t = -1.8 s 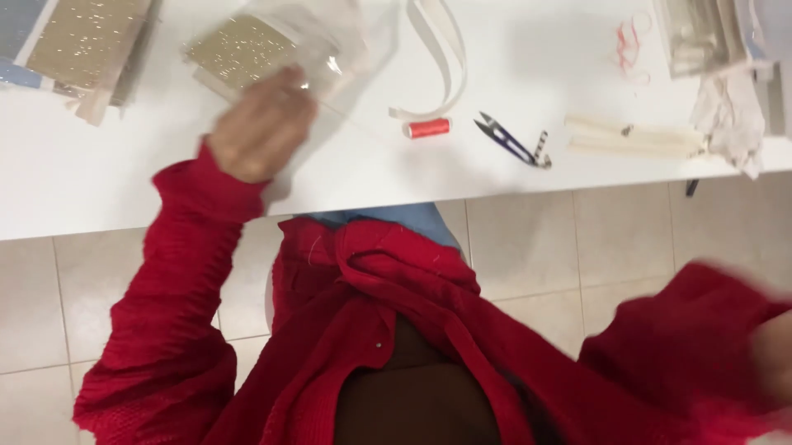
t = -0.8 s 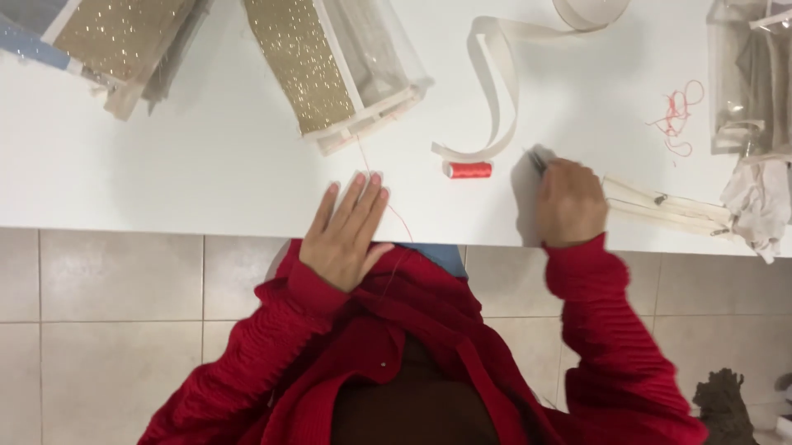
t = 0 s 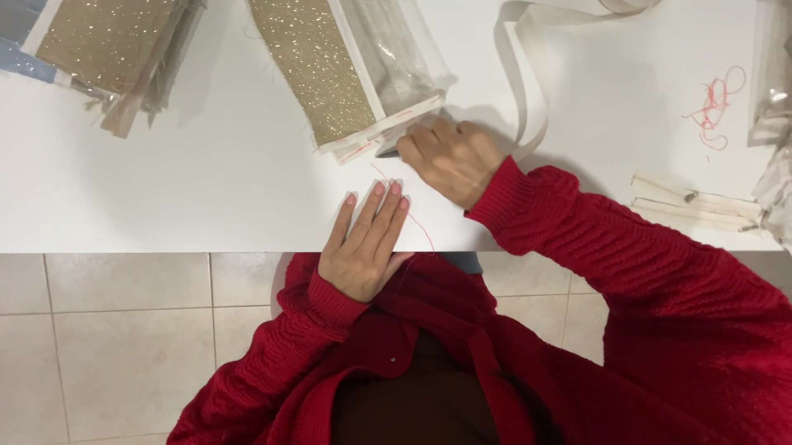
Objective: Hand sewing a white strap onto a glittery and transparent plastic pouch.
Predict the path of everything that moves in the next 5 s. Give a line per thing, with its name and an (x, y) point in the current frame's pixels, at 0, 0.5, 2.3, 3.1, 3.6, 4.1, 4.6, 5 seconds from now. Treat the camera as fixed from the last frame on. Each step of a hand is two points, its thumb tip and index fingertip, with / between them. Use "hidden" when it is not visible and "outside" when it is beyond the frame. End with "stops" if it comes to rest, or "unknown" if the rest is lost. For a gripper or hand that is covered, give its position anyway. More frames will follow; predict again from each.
gold glitter and clear plastic pouch: (349, 64) (366, 54) outside outside outside outside hidden hidden
gold glitter and clear plastic pouch: (114, 43) (114, 43) (88, 3) (115, 23) (329, 129) (325, 121) stops
dark blue thread snips: (398, 151) (584, 161) (570, 208) (570, 208) (554, 157) (572, 197) (491, 217) (498, 221)
length of red sewing thread: (420, 226) (385, 219) (385, 219) (385, 219) (385, 219) (337, 209) hidden hidden
left hand: (418, 251)/(408, 203) (395, 169)/(386, 122) (182, 28)/outside outside/(48, 33) (334, 166)/(337, 154) (399, 319)/(408, 249) (389, 251)/(391, 219) (301, 181)/(301, 158)
right hand: (412, 153)/(419, 148) (589, 171)/(607, 165) outside (450, 196)/(442, 191) (552, 172)/(567, 146) (581, 194)/(571, 177) (474, 199)/(474, 184) (479, 203)/(486, 183)

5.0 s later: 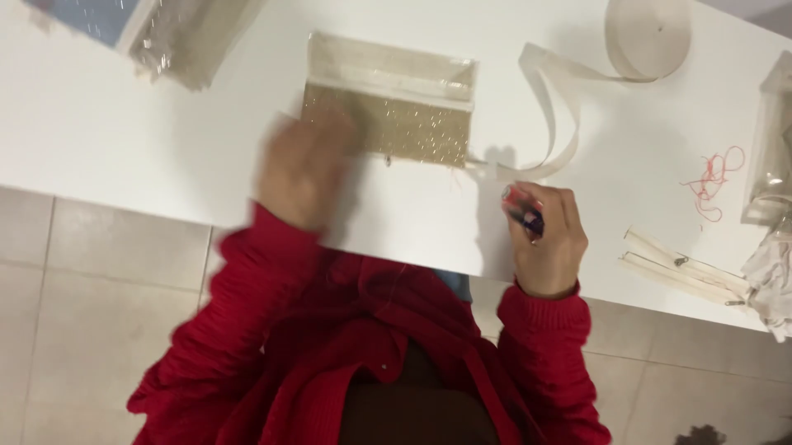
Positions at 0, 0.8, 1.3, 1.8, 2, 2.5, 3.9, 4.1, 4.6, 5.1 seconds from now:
gold glitter and clear plastic pouch: (387, 101) (349, 82) (345, 79) (361, 86) (376, 93) (379, 98) (404, 130) (403, 126) (393, 121) (391, 126)
dark blue thread snips: (527, 216) (342, 177) (337, 170) (484, 157) (393, 161) (388, 164) (596, 194) (514, 166) (493, 163) (483, 165)
left hand: (342, 150)/(348, 128) (318, 181)/(320, 179) (316, 177)/(320, 177) (338, 173)/(328, 162) (342, 168)/(341, 174) (244, 183)/(253, 184) (456, 218)/(465, 163) (463, 218)/(455, 167) stops
right hand: (503, 202)/(516, 183) (349, 201)/(364, 189) (347, 193)/(363, 190) (470, 160)/(482, 141) (405, 183)/(394, 130) (397, 184)/(389, 127) (573, 193)/(574, 182) (484, 174)/(496, 166) (481, 169)/(489, 168) (472, 170)/(483, 170)

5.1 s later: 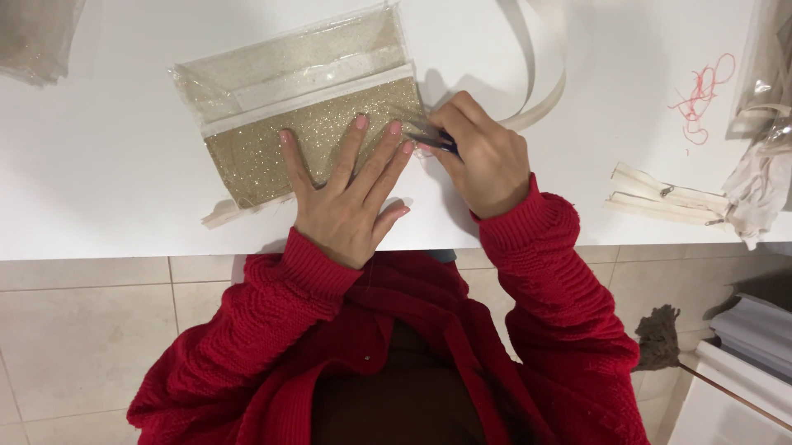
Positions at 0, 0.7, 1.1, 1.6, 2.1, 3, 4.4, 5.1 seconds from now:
gold glitter and clear plastic pouch: (303, 105) (315, 107) (309, 129) (301, 135) (322, 127) (319, 127) (295, 132) (320, 138)
dark blue thread snips: (437, 141) (458, 146) (457, 157) (459, 170) (424, 197) hidden (422, 176) (748, 126)
left hand: (415, 197)/(409, 141) (396, 165)/(398, 139) (375, 153)/(368, 153) (387, 155)/(386, 152) (395, 151)/(399, 156) (403, 157)/(402, 169) (384, 213)/(390, 182) (380, 211)/(392, 181)
right hand: (425, 134)/(438, 133) (435, 141)/(448, 140) (413, 159)/(417, 137) (398, 177)/(413, 135) (431, 184)/(399, 199) (403, 172)/(416, 181) (410, 173)/(421, 167) (739, 111)/(754, 124)

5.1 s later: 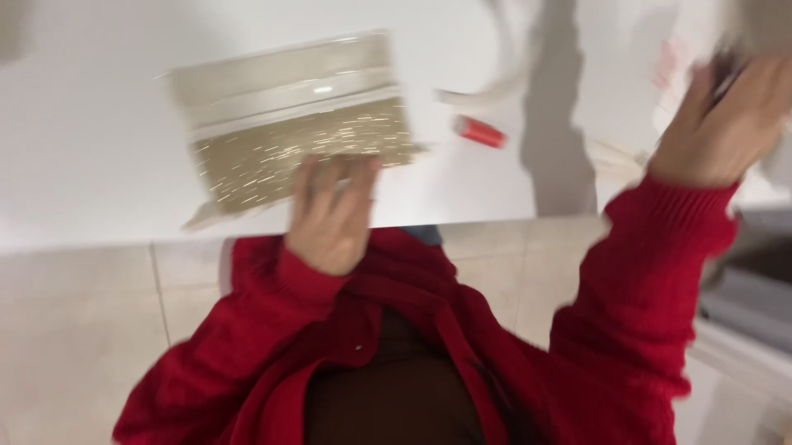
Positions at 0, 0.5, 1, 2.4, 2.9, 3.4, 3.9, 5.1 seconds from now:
gold glitter and clear plastic pouch: (295, 121) (319, 104) (319, 104) (277, 131) (254, 138) (250, 122) (248, 124) (281, 123)
dark blue thread snips: (724, 74) (754, 55) (615, 89) (325, 204) (310, 237) (302, 222) (298, 222) (357, 188)
left hand: (364, 193)/(373, 162) (372, 221)/(389, 212) (298, 228)/(311, 216) (218, 211)/(210, 233) (251, 233)/(261, 225) (259, 234)/(266, 229) (256, 239)/(268, 228) (281, 186)/(279, 184)
right hand: (713, 60)/(729, 71) (741, 49)/(745, 55) (578, 83)/(589, 76) (313, 182)/(288, 169) (307, 222)/(319, 240) (299, 211)/(307, 240) (295, 214)/(304, 241) (339, 171)/(324, 166)

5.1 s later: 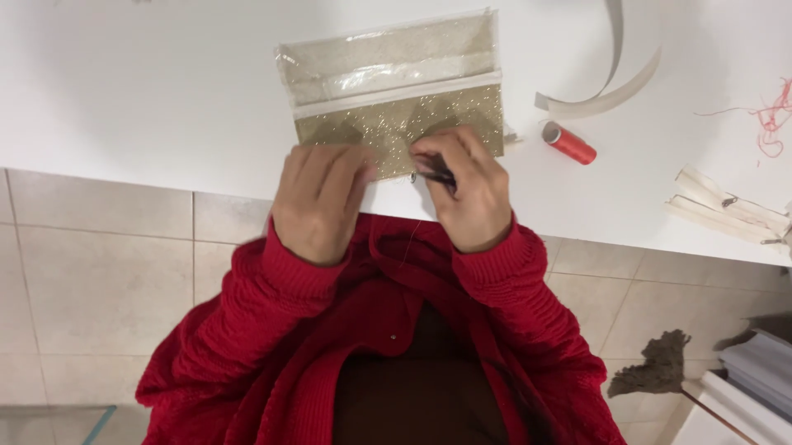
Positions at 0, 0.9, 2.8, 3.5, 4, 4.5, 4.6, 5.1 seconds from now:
gold glitter and clear plastic pouch: (396, 96) (388, 96) (445, 79) (412, 82) (402, 102) (457, 219) (451, 213) (449, 188)
dark blue thread snips: (437, 176) (428, 178) hidden hidden (511, 180) (555, 202) (548, 201) (611, 175)
left hand: (369, 159)/(366, 156) (297, 174)/(308, 174) (409, 178)/(413, 163) (396, 154)/(395, 145) (417, 143)/(413, 141) (489, 196)/(482, 161) (497, 197)/(493, 155) (511, 156)/(509, 143)

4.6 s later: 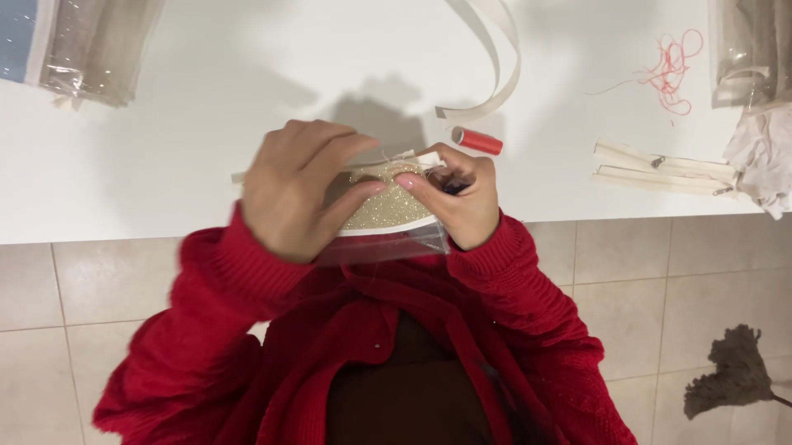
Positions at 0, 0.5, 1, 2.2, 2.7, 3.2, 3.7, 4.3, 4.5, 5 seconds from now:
gold glitter and clear plastic pouch: (361, 208) (367, 193) (367, 189) (362, 192) (362, 192) (365, 192) (363, 192) (364, 193) (367, 194) (368, 204)
dark blue thread snips: (450, 185) (497, 153) (545, 119) (422, 174) (430, 172) (441, 173) (423, 175) (475, 165) (438, 167) (440, 162)
left hand: (384, 183)/(369, 151) (406, 156)/(399, 145) (408, 156)/(401, 152) (403, 146)/(403, 149) (404, 147)/(404, 151) (402, 146)/(399, 153) (402, 145)/(399, 153) (402, 145)/(399, 155) (404, 145)/(400, 156) (403, 164)/(399, 162)
right hand: (398, 180)/(415, 182) (415, 160)/(412, 157) (515, 129)/(528, 98) (425, 164)/(410, 183) (412, 168)/(427, 176) (426, 168)/(433, 183) (412, 174)/(424, 179) (452, 156)/(457, 164) (405, 165)/(422, 145) (416, 151)/(426, 152)

